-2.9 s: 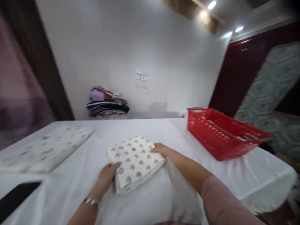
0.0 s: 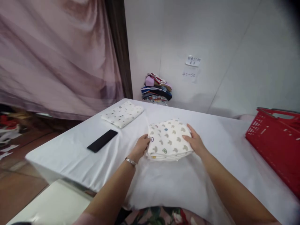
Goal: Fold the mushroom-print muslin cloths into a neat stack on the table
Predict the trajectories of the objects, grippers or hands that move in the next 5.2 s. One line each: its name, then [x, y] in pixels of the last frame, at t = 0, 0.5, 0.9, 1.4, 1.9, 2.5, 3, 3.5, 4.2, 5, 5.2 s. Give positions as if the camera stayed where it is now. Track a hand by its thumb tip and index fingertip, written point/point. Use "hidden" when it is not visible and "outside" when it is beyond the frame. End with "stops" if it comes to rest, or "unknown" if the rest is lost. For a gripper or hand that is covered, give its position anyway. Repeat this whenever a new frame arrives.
left hand: [154, 139]/[153, 136] [156, 144]/[155, 143] [154, 154]/[153, 153] [155, 156]/[155, 161] [155, 160]/[153, 166] [151, 158]/[153, 160] [156, 159]/[153, 163] [155, 158]/[153, 157] [158, 151]/[154, 157] [157, 147]/[153, 147] [159, 144]/[154, 145]
right hand: [183, 136]/[188, 126] [182, 143]/[181, 134] [161, 161]/[158, 154] [163, 152]/[162, 155] [159, 163]/[156, 156] [163, 155]/[162, 156] [163, 157]/[159, 153] [159, 164]/[157, 156] [167, 153]/[169, 155] [169, 149]/[168, 147] [169, 148]/[168, 147]

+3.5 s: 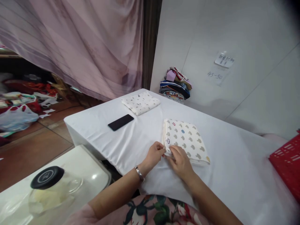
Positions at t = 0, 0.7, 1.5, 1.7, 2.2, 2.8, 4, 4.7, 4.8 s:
left hand: [166, 150]/[164, 148] [169, 145]/[164, 148] [169, 140]/[164, 139] [171, 138]/[165, 138] [168, 139]/[166, 138] [164, 139]/[163, 134] [168, 130]/[164, 127] [166, 128]/[164, 126] [166, 127]/[165, 127]
right hand: [169, 156]/[168, 149] [179, 148]/[181, 151] [182, 145]/[180, 143] [182, 145]/[181, 143] [185, 144]/[182, 142] [186, 143]/[184, 141] [187, 141]/[186, 139] stops

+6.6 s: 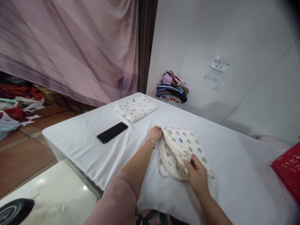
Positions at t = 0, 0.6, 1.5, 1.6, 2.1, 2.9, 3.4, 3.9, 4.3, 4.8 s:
folded cream mushroom-print muslin cloth: [184, 151] [182, 150] [183, 151] [183, 151] [182, 151] [197, 161] [196, 164] [194, 163] [190, 158] [179, 136]
left hand: [161, 131]/[161, 131] [159, 131]/[160, 131] [170, 146]/[169, 140] [169, 147]/[166, 139] [167, 154]/[159, 142] [177, 153]/[177, 154] [187, 151]/[186, 143] [184, 143]/[180, 136] [179, 133]/[175, 133] [174, 141]/[172, 134]
right hand: [187, 160]/[185, 155] [173, 171]/[166, 167] [212, 161]/[208, 157] [214, 161]/[211, 159] [202, 160]/[203, 165] [219, 156]/[220, 152] [199, 145]/[200, 137] [208, 149]/[208, 143] [206, 147]/[206, 145] [182, 145]/[182, 136]

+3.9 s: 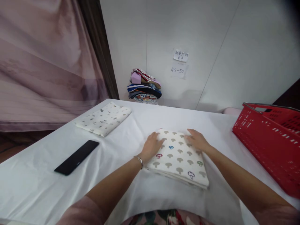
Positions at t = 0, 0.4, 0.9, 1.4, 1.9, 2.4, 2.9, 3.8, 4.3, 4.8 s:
folded cream mushroom-print muslin cloth: [176, 155] [172, 151] [157, 134] stops
left hand: [163, 140]/[159, 134] [157, 132]/[153, 133] [153, 142]/[151, 134] [144, 154]/[146, 146] [144, 151]/[147, 146] [144, 152]/[148, 146] [142, 150]/[144, 145] stops
right hand: [185, 137]/[185, 131] [183, 136]/[183, 134] [162, 142]/[161, 134] [186, 143]/[183, 140] [184, 149]/[178, 145] [183, 154]/[177, 148] [183, 150]/[177, 146] [184, 150]/[177, 146] [183, 140]/[177, 138] [184, 148]/[178, 145]

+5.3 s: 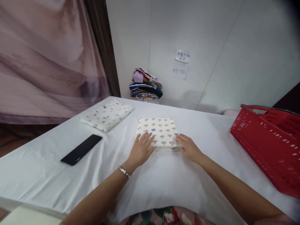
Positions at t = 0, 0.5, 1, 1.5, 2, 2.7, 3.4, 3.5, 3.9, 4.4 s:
folded cream mushroom-print muslin cloth: [158, 133] [158, 133] [161, 136] [169, 146] [169, 147] [162, 134] [167, 138] [169, 139] stops
left hand: [154, 148]/[155, 138] [158, 152]/[158, 142] [144, 139]/[140, 135] [157, 135]/[156, 129] [154, 133]/[150, 126] [154, 116]/[151, 110] [146, 141]/[144, 138] [147, 142]/[144, 141] [154, 138]/[154, 143] [155, 140]/[152, 142]
right hand: [182, 146]/[173, 138] [163, 131]/[164, 126] [175, 131]/[176, 124] [168, 148]/[166, 136] [173, 133]/[169, 128] [174, 131]/[174, 131] [179, 136]/[178, 140] [180, 138]/[179, 142] [178, 133]/[176, 139] [178, 134]/[177, 134]

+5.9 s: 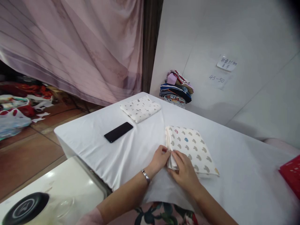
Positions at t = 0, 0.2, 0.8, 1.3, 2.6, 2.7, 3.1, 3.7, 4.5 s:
left hand: [170, 151]/[167, 152] [170, 150]/[168, 154] [170, 160]/[168, 161] [175, 158]/[175, 163] [172, 166]/[169, 169] [172, 165]/[170, 167] [175, 160]/[175, 161] [176, 161]/[170, 161] [172, 161]/[169, 163]
right hand: [170, 169]/[171, 152] [173, 167]/[173, 152] [182, 157]/[180, 152] [178, 165]/[178, 156] [185, 162]/[182, 153] [183, 165]/[180, 155] [186, 163]/[183, 154] [188, 159]/[186, 152] [195, 155]/[193, 148]

